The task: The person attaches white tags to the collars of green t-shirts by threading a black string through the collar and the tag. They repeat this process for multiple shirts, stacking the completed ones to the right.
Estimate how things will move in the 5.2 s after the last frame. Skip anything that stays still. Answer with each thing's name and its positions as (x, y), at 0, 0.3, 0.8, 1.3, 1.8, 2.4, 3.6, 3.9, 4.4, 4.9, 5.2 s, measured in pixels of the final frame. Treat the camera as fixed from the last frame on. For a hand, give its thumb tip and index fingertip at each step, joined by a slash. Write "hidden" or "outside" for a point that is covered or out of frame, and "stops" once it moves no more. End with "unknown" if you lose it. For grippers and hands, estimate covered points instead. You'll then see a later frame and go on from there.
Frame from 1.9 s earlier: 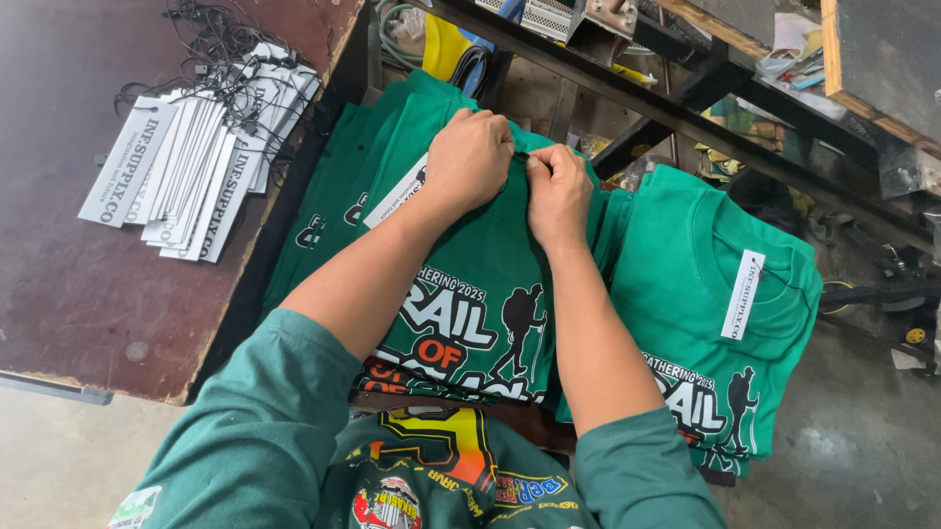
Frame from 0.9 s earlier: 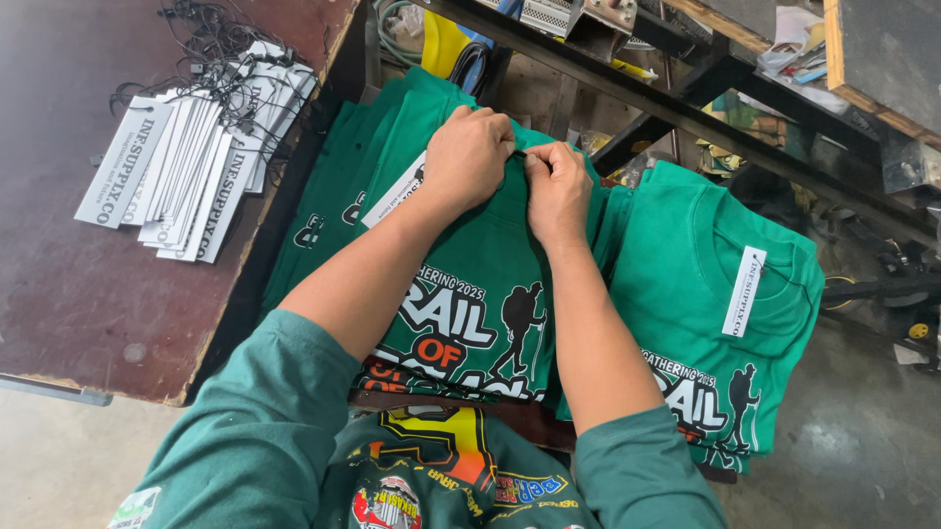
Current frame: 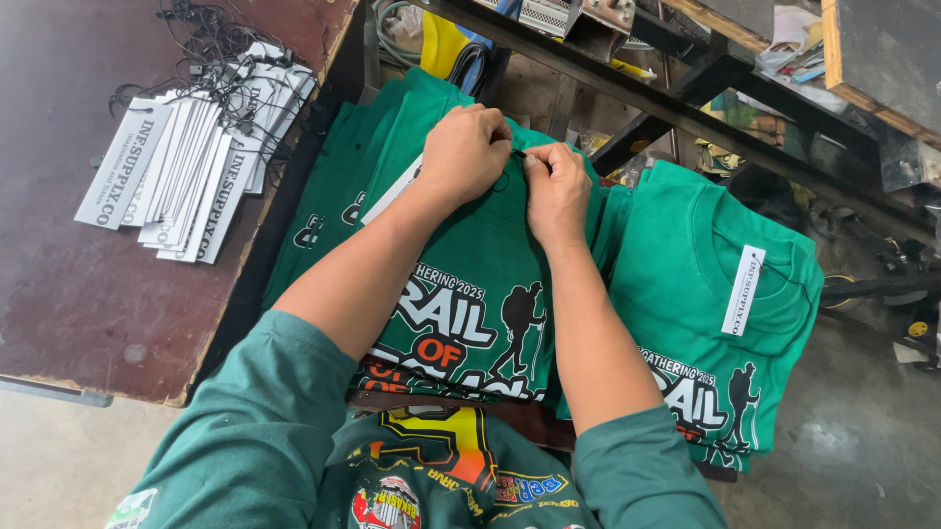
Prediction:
white tag with black string: (393, 191) (394, 191) (393, 190) (393, 189) (392, 189) (391, 189) (395, 191) (398, 190) (399, 190) (447, 128) (484, 78)
left hand: (505, 144)/(504, 145) (506, 150)/(501, 151) (501, 151)/(496, 151) (507, 150)/(500, 149) (513, 153)/(507, 155) (508, 146)/(507, 150) (510, 150)/(497, 158) (509, 154)/(499, 157) (522, 128)/(512, 132) (527, 98)/(536, 112) (488, 75)/(515, 82)
right hand: (528, 158)/(527, 161) (527, 158)/(527, 161) (530, 161)/(530, 162) (530, 161)/(529, 162) (528, 163)/(527, 161) (530, 163)/(529, 161) (525, 160)/(530, 169) (532, 153)/(532, 170) (589, 160)/(592, 169) (576, 218)/(572, 216) (529, 166)/(526, 146)

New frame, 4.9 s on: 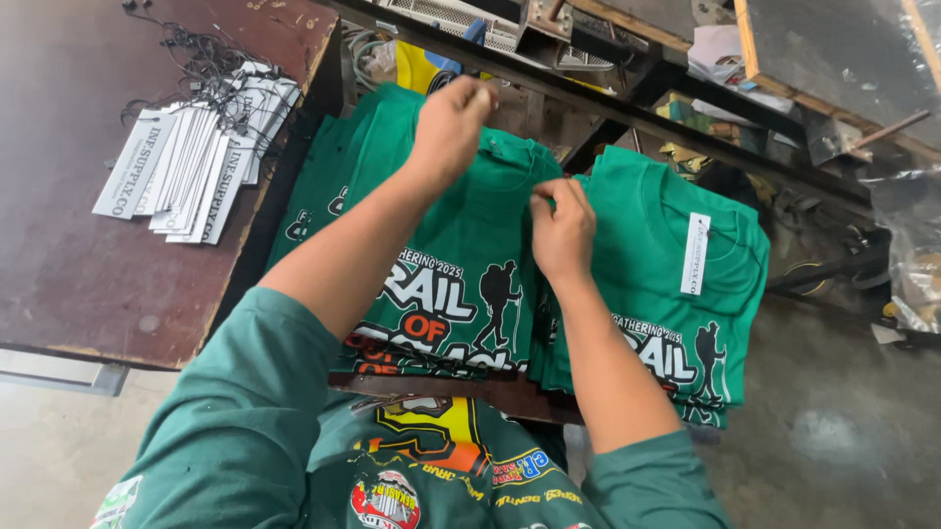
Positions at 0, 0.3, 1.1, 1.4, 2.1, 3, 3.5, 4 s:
green printed t-shirt: (448, 242) (441, 243) (437, 239) (438, 231) (454, 238) (441, 231) (444, 228) (452, 221)
white tag with black string: (418, 127) (446, 81) (467, 171) (467, 171) (463, 168) (452, 154) stops
left hand: (484, 96)/(494, 108) (446, 72)/(471, 81) (461, 377)/(499, 332) (483, 350)/(487, 331) (489, 147)/(491, 139) (504, 387)/(522, 315) (506, 312)/(505, 308) (513, 313)/(519, 302)
right hand: (538, 199)/(535, 198) (494, 160)/(491, 143) (611, 197)/(616, 201) (582, 212)/(585, 208) (540, 250)/(541, 242) (551, 252)/(555, 242) (571, 241)/(564, 245) (579, 211)/(574, 209)

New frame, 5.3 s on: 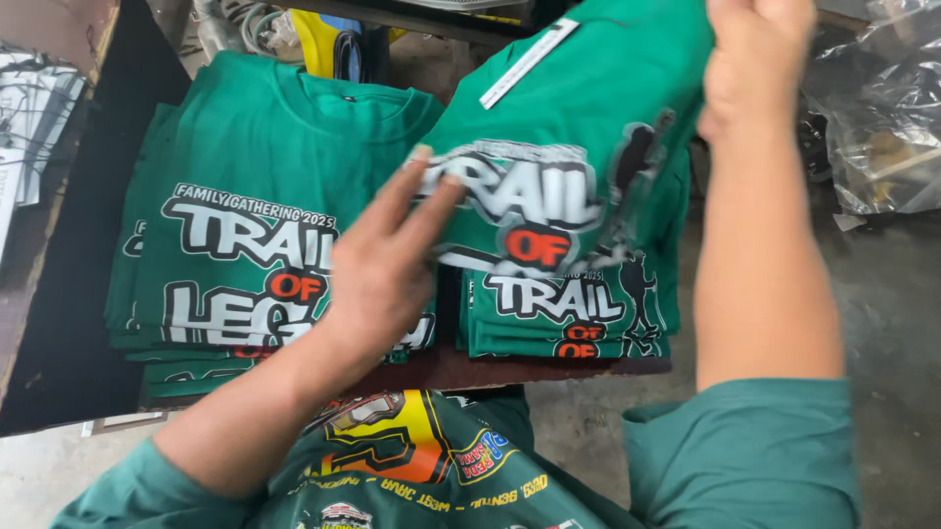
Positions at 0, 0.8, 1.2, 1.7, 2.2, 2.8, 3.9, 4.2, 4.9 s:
green printed t-shirt: (566, 147) (604, 212) (597, 212) (480, 196) stops
white tag with black string: (528, 63) (603, 127) (423, 126) stops
white tag with black string: (18, 125) (18, 125) (18, 125) (18, 125) (18, 125) outside outside outside outside
left hand: (415, 244)/(454, 193) (555, 333)/(558, 271) (606, 175)/(605, 109) (592, 168)/(572, 107) (326, 188)/(273, 110) outside outside outside outside
right hand: (729, 1)/(734, 18) (681, 159)/(679, 156) (643, 125)/(647, 97) (600, 148)/(607, 115) (488, 79)/(505, 20) (137, 148)/(114, 116) (155, 135)/(158, 121) (168, 135)/(165, 124) (169, 135)/(166, 124)

